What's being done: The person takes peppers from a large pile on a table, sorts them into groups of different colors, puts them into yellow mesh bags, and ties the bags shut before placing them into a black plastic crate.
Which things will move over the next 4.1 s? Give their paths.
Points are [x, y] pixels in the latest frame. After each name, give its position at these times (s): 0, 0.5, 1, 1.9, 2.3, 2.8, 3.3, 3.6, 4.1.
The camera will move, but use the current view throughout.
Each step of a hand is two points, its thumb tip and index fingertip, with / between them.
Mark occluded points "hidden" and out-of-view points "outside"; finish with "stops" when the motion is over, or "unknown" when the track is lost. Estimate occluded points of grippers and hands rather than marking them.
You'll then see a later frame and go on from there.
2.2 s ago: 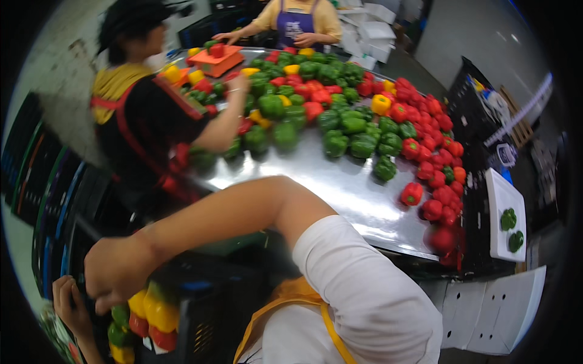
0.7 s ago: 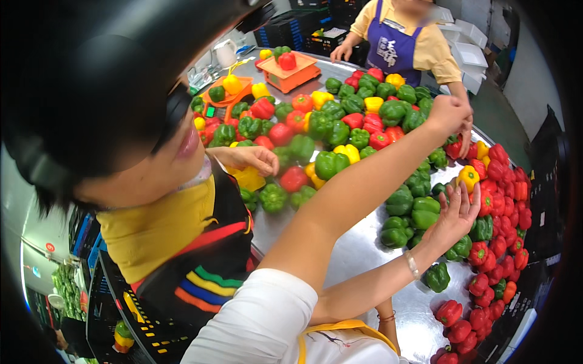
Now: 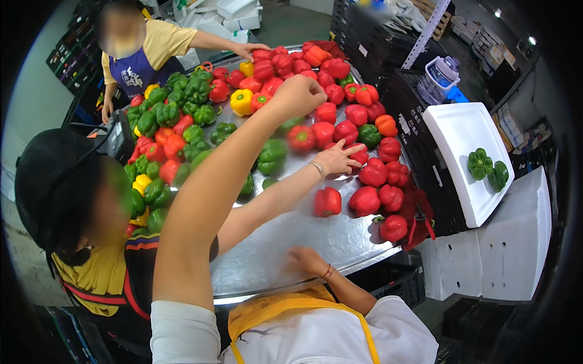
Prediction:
bunch of red bell peppers: hidden hidden [377, 170] [370, 172] [363, 168] [293, 131] [135, 175] [101, 183] [93, 198]
left hand: [322, 95]/[317, 95] [399, 200]/[399, 183] [339, 202]/[320, 181] [320, 156]/[334, 154] [333, 156]/[351, 155] [235, 130]/[264, 120] [96, 197]/[113, 176] [71, 207]/[80, 190] [66, 221]/[75, 203]
right hand: [290, 258]/[290, 254] [366, 201]/[367, 203] [384, 150]/[392, 139] [403, 148]/[397, 145] [400, 142]/[388, 142] [332, 99]/[315, 103] [148, 121]/[143, 133] [107, 143]/[105, 156] [89, 163]/[95, 173]

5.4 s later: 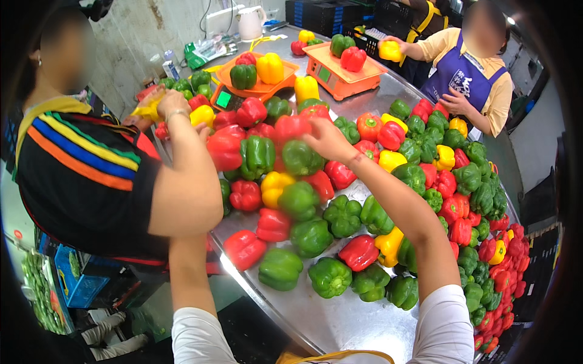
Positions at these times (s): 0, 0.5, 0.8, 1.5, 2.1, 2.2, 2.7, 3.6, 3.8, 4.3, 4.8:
left hand: [182, 117]/[182, 118] [178, 110]/[177, 112] [181, 142]/[182, 138] [324, 190]/[327, 179] [258, 69]/[233, 66] [258, 58]/[226, 58] [362, 169]/[367, 160] [335, 216]/[338, 210] [336, 204]/[342, 198] [287, 115]/[266, 100] [235, 123]/[232, 110]
right hand: [305, 137]/[310, 121] [382, 224]/[376, 214] [413, 279]/[403, 267] [359, 351]/[354, 343] [360, 337]/[359, 331] [359, 337]/[359, 330] [361, 339]/[359, 333] [354, 336]/[353, 331] [353, 336]/[352, 331] [344, 342]/[344, 338] [345, 347]/[347, 343]

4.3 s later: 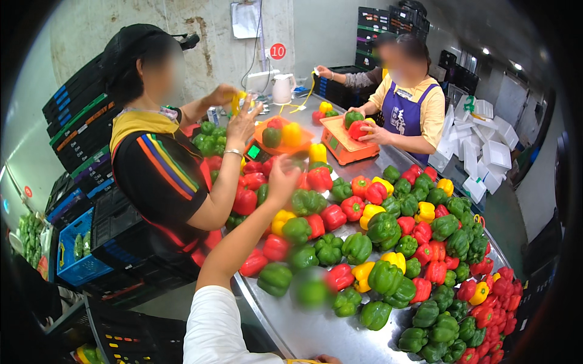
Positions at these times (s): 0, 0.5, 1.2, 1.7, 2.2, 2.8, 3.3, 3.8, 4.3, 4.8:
yellow mesh bag with white label: hidden hidden [316, 259] [343, 291] outside outside hidden hidden outside outside
yellow mesh bag with white label: hidden hidden [299, 215] [320, 273] [428, 342] [409, 357] stops
yellow mesh bag with white label: hidden hidden [316, 272] [339, 307] outside outside stops
left hand: [296, 169]/[285, 157] [262, 168]/[263, 159] [320, 267]/[324, 261] [343, 338]/[347, 335] outside outside outside outside [368, 361]/[369, 354] outside
right hand: [318, 357]/[319, 355] [318, 362]/[321, 361] [350, 276]/[334, 273] [343, 294]/[329, 288] outside outside unknown

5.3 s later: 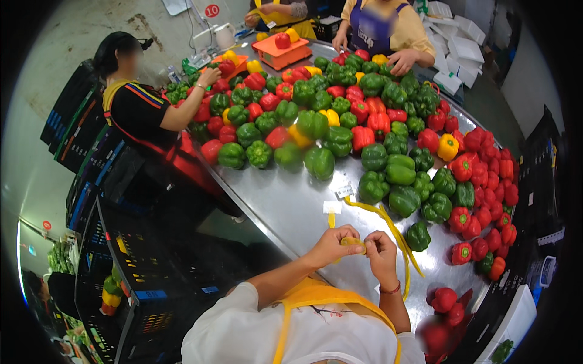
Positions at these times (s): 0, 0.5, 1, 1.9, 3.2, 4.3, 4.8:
yellow mesh bag with white label: [346, 239] [341, 241] [339, 238] [305, 202] [300, 209] [316, 212] [295, 210]
left hand: [360, 249]/[354, 248] [350, 250]/[341, 246] [338, 241]/[341, 237] [293, 184]/[297, 186] [285, 181]/[296, 186] [308, 217]/[317, 218] [282, 189]/[291, 189]
right hand: [366, 243]/[367, 242] [359, 242]/[362, 240] [361, 232]/[360, 233] [323, 194]/[316, 199] [318, 211]/[314, 213] [335, 182]/[333, 178] [309, 212]/[307, 214]

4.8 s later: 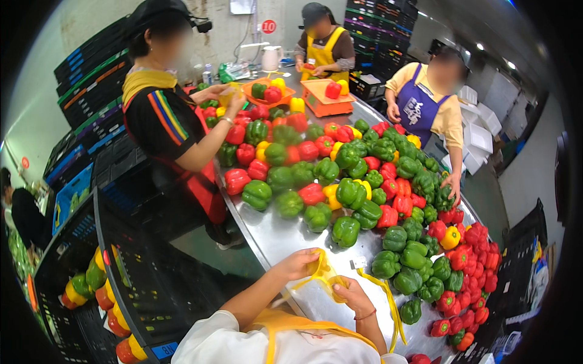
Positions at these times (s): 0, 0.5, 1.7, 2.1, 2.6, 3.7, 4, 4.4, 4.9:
yellow mesh bag with white label: [325, 276] [339, 281] [326, 277] [327, 272] [320, 274] [316, 271] [318, 271] [313, 240] [312, 255]
left hand: [319, 254]/[327, 255] [329, 274]/[333, 279] [322, 274]/[326, 277] [317, 251]/[326, 255] [315, 261]/[322, 263] [309, 251]/[314, 255] [309, 261]/[318, 267] [306, 223]/[310, 226] [307, 238]/[307, 242]
right hand: [338, 281]/[333, 281] [360, 264]/[356, 263] [349, 268]/[345, 270] [342, 271]/[334, 269] [337, 260]/[333, 258] [328, 271]/[320, 271] [341, 260]/[334, 259] [330, 238]/[324, 238] [326, 252]/[319, 249]

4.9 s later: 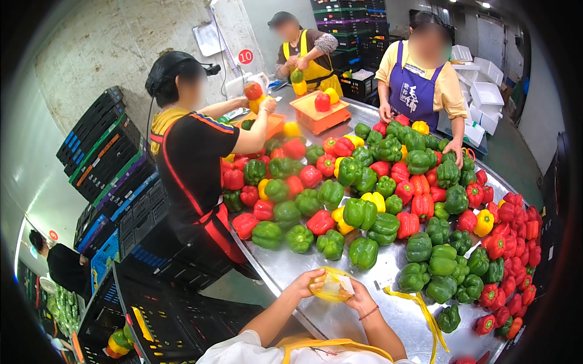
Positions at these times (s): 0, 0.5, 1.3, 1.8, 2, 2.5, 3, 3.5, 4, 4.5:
yellow mesh bag with white label: [332, 285] [329, 289] [332, 291] [332, 291] [333, 291] [332, 271] [352, 284] [350, 288] [340, 275] [359, 295]
left hand: [322, 269]/[323, 273] [322, 274]/[324, 276] [325, 275]/[328, 278] [326, 276]/[327, 279] [325, 276]/[327, 279] [324, 258]/[330, 260] [345, 271]/[349, 273] [342, 275]/[347, 277] [333, 262]/[340, 263] [353, 281]/[357, 283]
right hand: [346, 279]/[338, 276] [345, 281]/[337, 281] [346, 282]/[338, 282] [347, 283]/[339, 283] [347, 283]/[339, 283] [349, 264]/[342, 263] [369, 276]/[362, 277] [368, 280]/[361, 280] [357, 264]/[350, 261] [374, 285]/[371, 285]

